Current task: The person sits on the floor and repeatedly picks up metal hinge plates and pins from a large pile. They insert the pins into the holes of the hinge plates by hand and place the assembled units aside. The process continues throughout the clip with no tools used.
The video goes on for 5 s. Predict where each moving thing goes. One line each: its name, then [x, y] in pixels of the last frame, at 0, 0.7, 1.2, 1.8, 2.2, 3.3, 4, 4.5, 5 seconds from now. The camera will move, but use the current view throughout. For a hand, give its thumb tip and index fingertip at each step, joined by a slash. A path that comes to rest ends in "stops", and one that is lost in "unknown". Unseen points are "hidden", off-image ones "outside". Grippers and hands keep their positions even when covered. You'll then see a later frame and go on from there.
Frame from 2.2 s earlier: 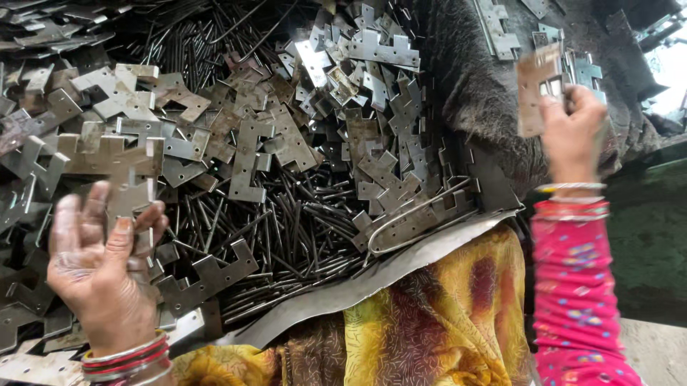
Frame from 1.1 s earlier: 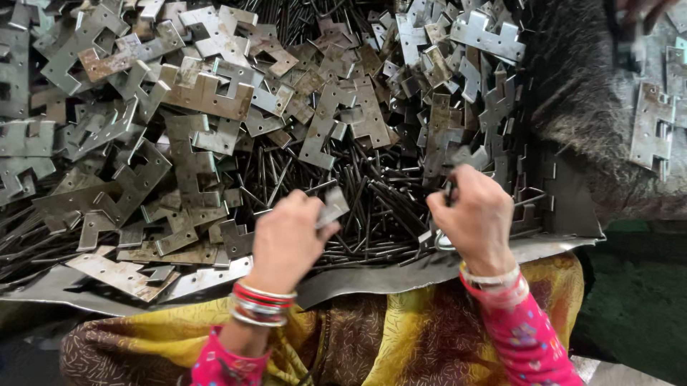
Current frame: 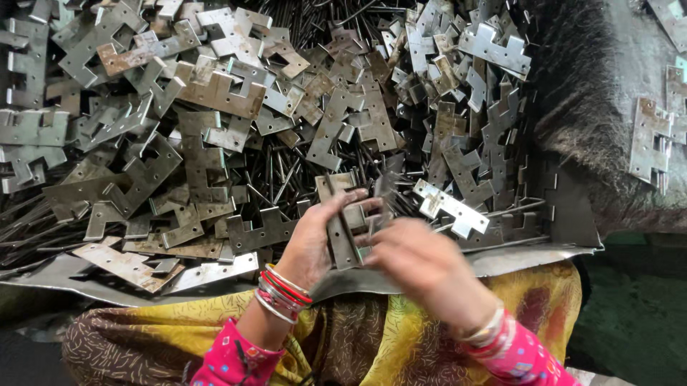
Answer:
notched steel hinge plate: [341, 220] [364, 223] [616, 90] outside [662, 66] hidden hidden hidden hidden
brownish hinge plate: [384, 195] [375, 215] [629, 88] outside [666, 69] hidden hidden hidden hidden
dark steel hinge plate: [261, 231] [261, 231] [281, 204] [301, 177] [272, 193] [298, 167] [320, 211] [403, 206] [665, 72]
grey hinge plate: [464, 172] [464, 172] [464, 172] [464, 172] [458, 157] [466, 147] [327, 213] [412, 201] [673, 73]
notched steel hinge plate: [333, 127] [333, 127] [333, 127] [333, 127] [333, 127] [333, 127] [333, 127] [333, 127] [357, 130]
left hand: [332, 190]/[364, 193] [325, 191]/[327, 176] [321, 226]/[310, 203] [258, 167]/[239, 140] [265, 198]/[287, 161] [319, 193]/[327, 192] [310, 183]/[340, 178] [335, 161]/[311, 129] [354, 152]/[352, 140]
right hand: [381, 260]/[376, 253] [391, 239]/[385, 221] [636, 108]/[650, 100] [676, 95]/outside [449, 176]/[474, 163] [468, 162]/[479, 146] [377, 215]/[380, 193] [422, 221]/[416, 204] [668, 81]/[680, 71]

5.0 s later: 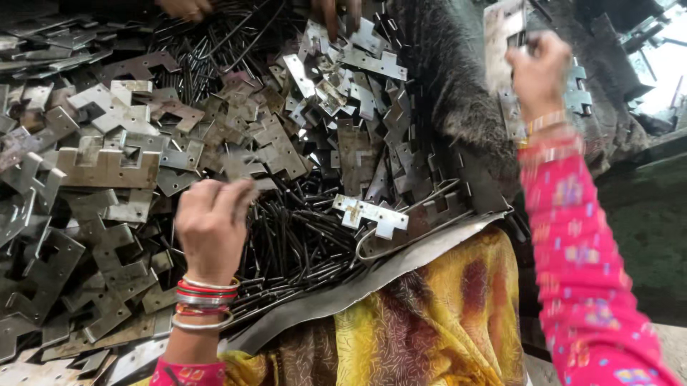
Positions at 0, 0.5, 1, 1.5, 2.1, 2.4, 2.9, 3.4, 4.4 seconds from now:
dark steel hinge plate: [505, 45] [490, 38] [490, 38] [490, 38] [490, 38] [490, 38] [490, 38] [490, 38] hidden
grey hinge plate: [510, 45] [493, 37] [493, 37] [493, 37] [493, 37] [493, 37] [493, 37] [493, 37] hidden
notched steel hinge plate: [245, 172] [188, 266] [131, 229] [145, 244] [223, 269] [250, 264] [322, 201] [554, 46] [502, 65]
shiny silver hinge plate: [370, 214] [370, 214] [365, 209] [341, 208] [236, 264] [261, 256] [331, 196] [558, 46] [505, 64]
notched steel hinge plate: hidden hidden hidden hidden hidden hidden hidden [155, 212] [157, 250]
tarnished hinge plate: [356, 155] [356, 155] [356, 155] [356, 155] [356, 155] [356, 155] [356, 155] [356, 155] [335, 146]
steel hinge pin: hidden hidden hidden [193, 236] [253, 259] hidden hidden hidden hidden
left hand: [252, 192]/[244, 182] [148, 234]/[164, 235] [180, 226]/[188, 221] [150, 215]/[171, 213] [202, 236]/[247, 221] [236, 226]/[256, 218] [126, 215]/[111, 209] [123, 239]/[128, 205] [182, 259]/[184, 250]
right hand: [508, 52]/[514, 42] [411, 129]/[421, 119] [355, 217]/[360, 203] [357, 214]/[364, 208] [280, 238]/[281, 227] [290, 263]/[283, 252] [359, 204]/[357, 195] [579, 46]/[597, 36] [334, 167]/[342, 139]

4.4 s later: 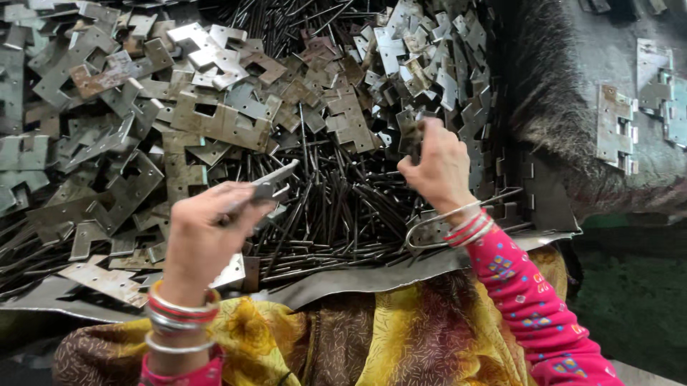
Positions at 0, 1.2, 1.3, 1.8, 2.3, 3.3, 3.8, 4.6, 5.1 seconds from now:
notched steel hinge plate: [258, 188] [226, 200] [245, 199] [289, 197] [306, 194] [630, 53] [609, 56] [609, 56] hidden
tarnished hinge plate: [413, 134] [443, 160] [373, 187] [454, 160] [315, 193] [637, 54] [614, 56] [614, 56] hidden
notched steel hinge plate: hidden hidden hidden hidden hidden [222, 128] [229, 193] [219, 192] [270, 225]
grey hinge plate: hidden [423, 148] [423, 148] [423, 148] [423, 148] [423, 148] [429, 143] [431, 125] [288, 213]
left hand: [264, 204]/[266, 197] [215, 172]/[237, 161] [227, 173]/[253, 166] [278, 183]/[294, 173] [320, 215]/[314, 191] [197, 129]/[206, 132] [170, 175]/[179, 163] [261, 189]/[260, 188] [243, 180]/[287, 178]
right hand: [408, 154]/[424, 128] [408, 177]/[423, 151] [382, 198]/[385, 170] [453, 148]/[442, 149] [328, 227]/[332, 190] [633, 62]/[645, 55] [435, 141]/[458, 134] [443, 134]/[446, 131] [302, 224]/[303, 209]

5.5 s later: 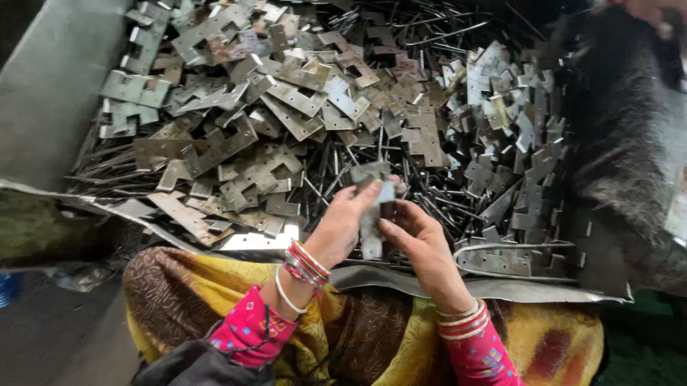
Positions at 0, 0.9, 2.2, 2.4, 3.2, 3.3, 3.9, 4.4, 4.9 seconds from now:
notched steel hinge plate: [371, 206] outside [686, 132] hidden hidden hidden hidden hidden hidden
grey hinge plate: [377, 204] outside outside hidden hidden hidden hidden hidden hidden
notched steel hinge plate: hidden [372, 179] [378, 197] [368, 147] [381, 182] [391, 193] [474, 181] outside outside
dark steel hinge plate: hidden hidden [513, 164] [483, 171] [388, 182] [397, 190] [483, 180] outside outside
brownish hinge plate: hidden hidden hidden hidden hidden hidden hidden [299, 167] [414, 208]
left hand: [374, 175]/[395, 184] [325, 163]/[317, 158] [343, 211]/[349, 207] [352, 180]/[355, 181] [372, 181]/[390, 184] [389, 184]/[399, 185] [290, 173]/[277, 175] [292, 151]/[283, 149] [417, 216]/[415, 206]
right hand: [385, 224]/[382, 208] outside [531, 175]/[537, 164] [491, 203]/[495, 187] [389, 231]/[398, 207] [394, 228]/[391, 210] [442, 217]/[437, 205] outside [452, 197]/[425, 202]

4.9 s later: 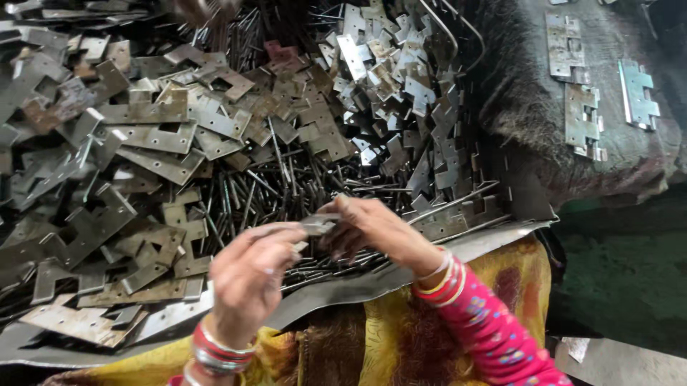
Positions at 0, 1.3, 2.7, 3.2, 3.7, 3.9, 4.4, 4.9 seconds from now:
brownish hinge plate: [309, 227] [228, 204] [293, 235] [324, 218] [582, 36] [541, 40] [541, 40] hidden
dark steel hinge plate: hidden [325, 154] [300, 229] [331, 215] [588, 36] [545, 40] [545, 40] hidden
notched steel hinge plate: hidden hidden hidden hidden [184, 221] [173, 227] [274, 221] [278, 202]
tarnished hinge plate: hidden hidden [301, 156] [301, 156] [301, 156] [301, 156] [274, 162] [324, 120]
left hand: [298, 250]/[293, 241] [229, 221]/[210, 223] [258, 219]/[247, 237] [218, 229]/[206, 229] [167, 209]/[170, 177] [119, 200]/[181, 185] [278, 238]/[280, 249] [266, 221]/[260, 211]
right hand: [346, 199]/[326, 210] [342, 144]/[345, 135] [308, 245]/[301, 231] [340, 227]/[337, 211] [585, 44]/[593, 39] [561, 41]/[590, 29] [286, 176]/[286, 157] [321, 123]/[322, 119]

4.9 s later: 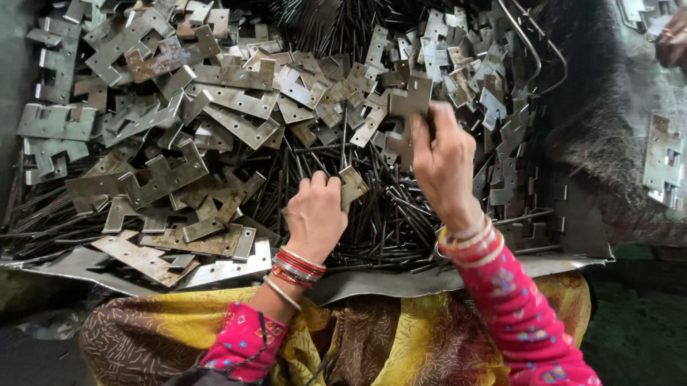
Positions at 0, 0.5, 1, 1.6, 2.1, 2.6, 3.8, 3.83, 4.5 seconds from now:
notched steel hinge plate: [349, 188] [292, 195] [322, 216] [363, 221] [551, 147] [681, 87] hidden hidden hidden
tarnished hinge plate: [410, 118] [422, 181] [331, 214] [371, 216] [552, 147] [685, 87] hidden hidden hidden
notched steel hinge plate: hidden hidden hidden hidden [309, 176] [301, 147] [280, 174] [289, 174] [318, 184]
steel hinge pin: hidden [310, 200] [336, 219] hidden hidden hidden hidden hidden hidden
left hand: [333, 203]/[331, 192] [294, 165]/[315, 166] [308, 179]/[343, 180] [265, 186]/[252, 183] [262, 166]/[278, 170] [288, 164]/[276, 124] [302, 182]/[289, 179] [307, 184]/[292, 180] [334, 208]/[336, 209]
right hand: [417, 120]/[418, 116] [427, 173]/[422, 167] [367, 207]/[369, 190] [377, 228]/[370, 215] [560, 168]/[565, 162] outside [445, 152]/[471, 147] [447, 151]/[472, 148] [423, 212]/[435, 190]

